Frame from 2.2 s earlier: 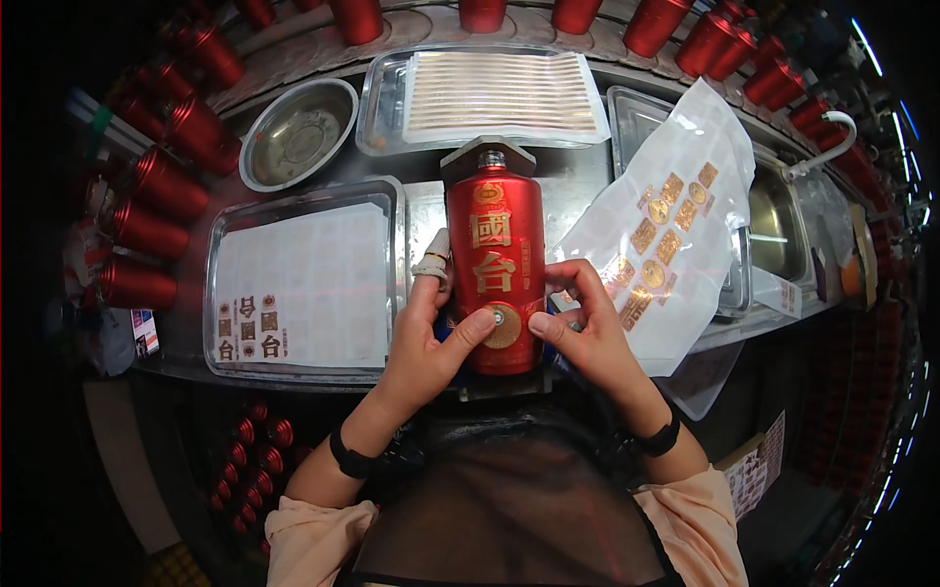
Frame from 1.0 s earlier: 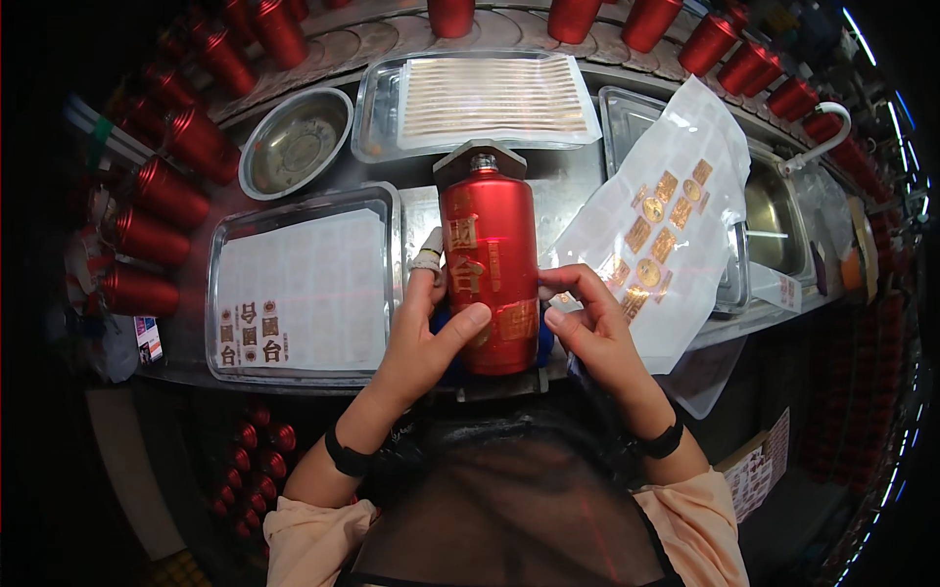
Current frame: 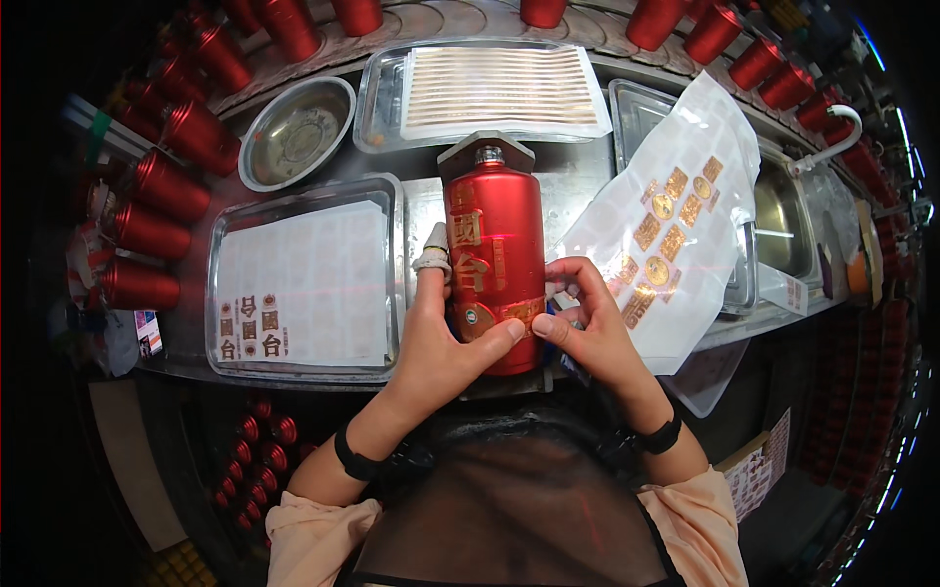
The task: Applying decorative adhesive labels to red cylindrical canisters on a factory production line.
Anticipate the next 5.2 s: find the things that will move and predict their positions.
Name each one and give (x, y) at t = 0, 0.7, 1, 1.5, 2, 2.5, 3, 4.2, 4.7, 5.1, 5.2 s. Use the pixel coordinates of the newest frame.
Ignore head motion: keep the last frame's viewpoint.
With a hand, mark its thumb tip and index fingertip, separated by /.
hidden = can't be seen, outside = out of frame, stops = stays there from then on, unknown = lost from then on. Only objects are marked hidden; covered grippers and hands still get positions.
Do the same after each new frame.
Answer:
small dark blue squeegee: (573, 364) (578, 363) (576, 362) hidden hidden hidden hidden (609, 296) (546, 308) (517, 367) (513, 374)
right hand: (531, 321)/(544, 271) (540, 316)/(548, 269) (536, 319)/(547, 267) (547, 332)/(555, 275) (532, 347)/(553, 272) (552, 330)/(556, 272) (542, 345)/(555, 271) (627, 263)/(608, 254) (531, 307)/(517, 278) (545, 386)/(518, 377) (541, 390)/(515, 377)

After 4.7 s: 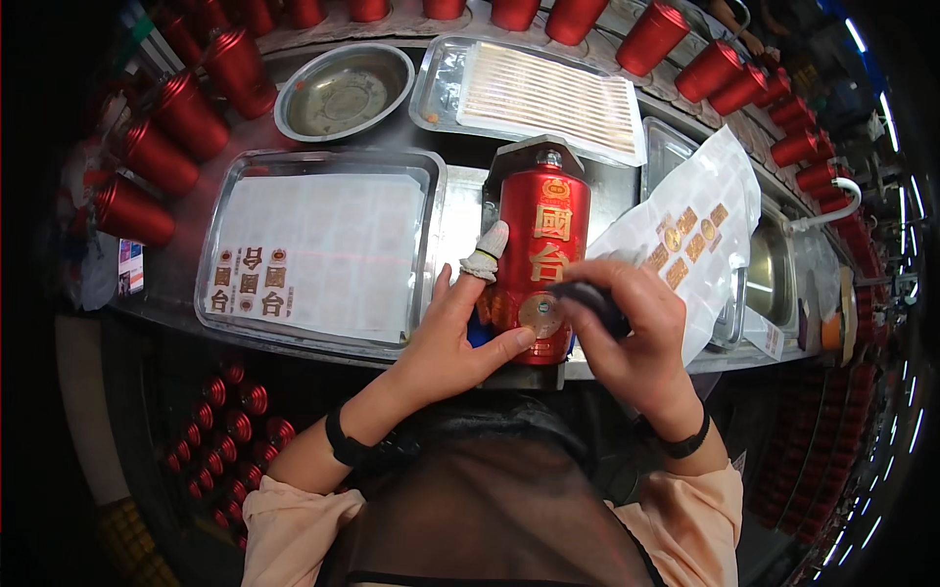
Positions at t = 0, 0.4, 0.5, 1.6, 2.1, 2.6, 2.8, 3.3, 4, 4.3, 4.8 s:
small dark blue squeegee: (590, 305) (549, 358) (545, 364) (555, 358) (579, 366) (589, 357) (594, 355) (599, 353) (592, 392) (568, 446) (579, 373)
left hand: (525, 336)/(497, 234) (517, 360)/(493, 239) (515, 367)/(494, 242) (505, 357)/(499, 248) (527, 348)/(486, 233) (523, 337)/(486, 235) (514, 335)/(509, 253) (501, 372)/(523, 346) (517, 359)/(493, 239) (527, 361)/(499, 234) (542, 325)/(500, 230)
right hand: (573, 303)/(572, 273) (568, 381)/(555, 366) (565, 383)/(553, 366) (567, 397)/(557, 380) (565, 374)/(579, 351) (584, 354)/(600, 338) (591, 354)/(605, 331) (592, 353)/(608, 317) (594, 359)/(590, 308) (544, 422)/(507, 398) (569, 327)/(584, 309)

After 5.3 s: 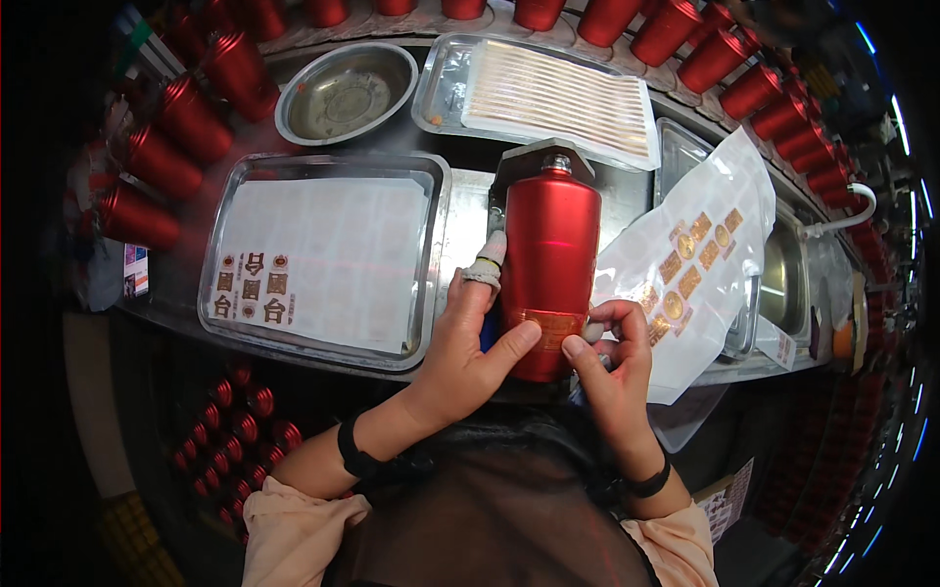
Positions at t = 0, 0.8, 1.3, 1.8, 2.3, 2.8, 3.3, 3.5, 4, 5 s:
red bottle with gold labels: (548, 271) (553, 271) (554, 272) (552, 271) (553, 271) (532, 260) stops
left hand: (529, 323)/(498, 247) (524, 318)/(506, 245) (520, 318)/(507, 246) (541, 337)/(505, 248) (539, 331)/(504, 242) (513, 304)/(487, 233) (503, 293)/(487, 233) (501, 289)/(488, 235) (510, 319)/(485, 241) (506, 321)/(479, 240)
right hand: (568, 341)/(592, 312) (567, 342)/(595, 306) (580, 332)/(598, 307) (567, 337)/(595, 306) (570, 333)/(591, 310) (550, 309)/(571, 303) (545, 311)/(567, 299) (532, 324)/(563, 300) (540, 323)/(563, 296) (536, 329)/(566, 300)

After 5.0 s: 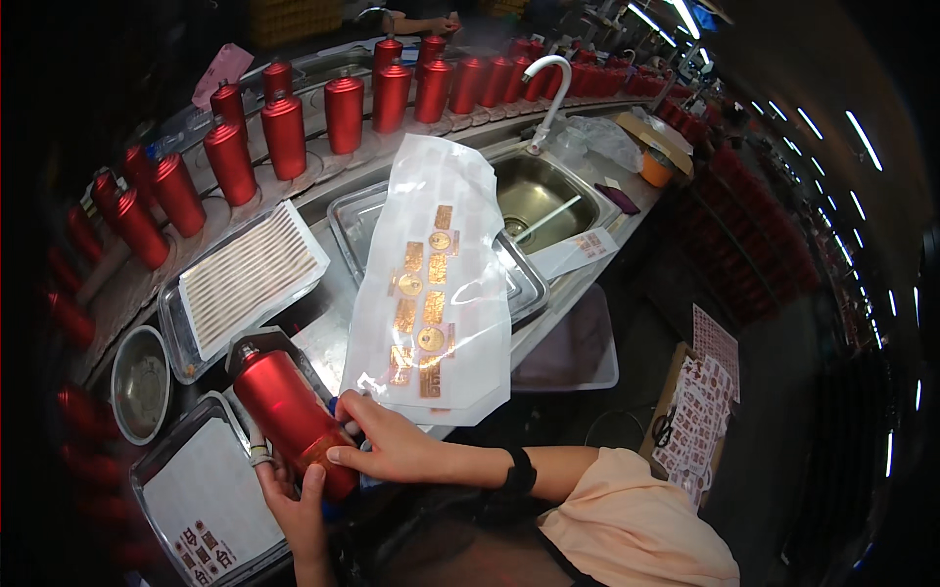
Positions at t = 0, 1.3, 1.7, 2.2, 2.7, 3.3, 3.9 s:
small dark blue squeegee: hidden hidden (384, 422) (331, 438) (380, 420) (377, 486) (370, 483)
left hand: (316, 465)/(265, 428) (312, 451)/(268, 418) (322, 464)/(274, 423) (326, 476)/(273, 429) (367, 480)/(291, 431) (373, 501)/(316, 460) (370, 501)/(315, 460)
right hand: (331, 457)/(342, 418) (349, 438)/(354, 411) (374, 414)/(371, 384) (330, 447)/(314, 430) (369, 414)/(369, 393) (341, 461)/(346, 419) (334, 453)/(340, 417)

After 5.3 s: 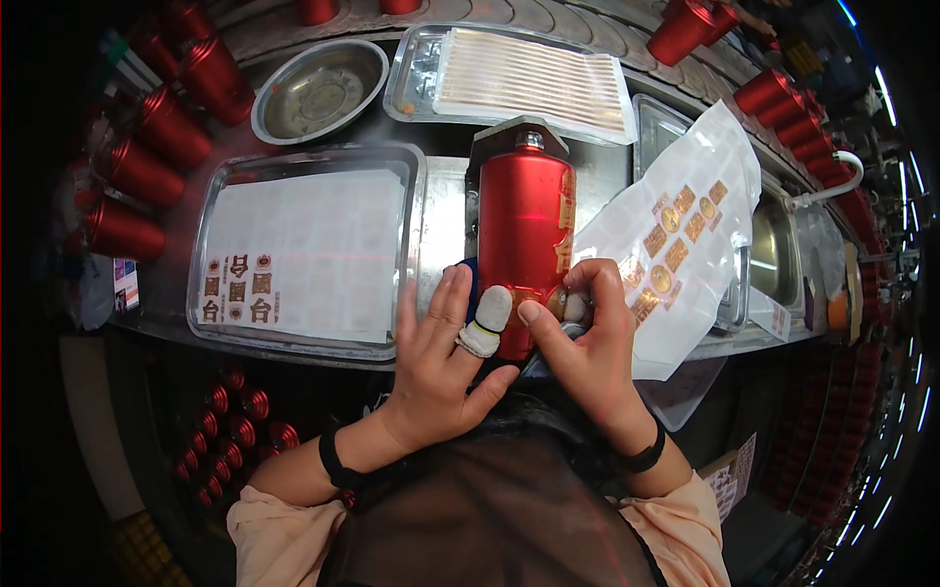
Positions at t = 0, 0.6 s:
small dark blue squeegee: (538, 365) (606, 316)
left hand: (507, 368)/(495, 293) (518, 363)/(532, 299)
right hand: (527, 307)/(572, 278) (619, 274)/(610, 273)

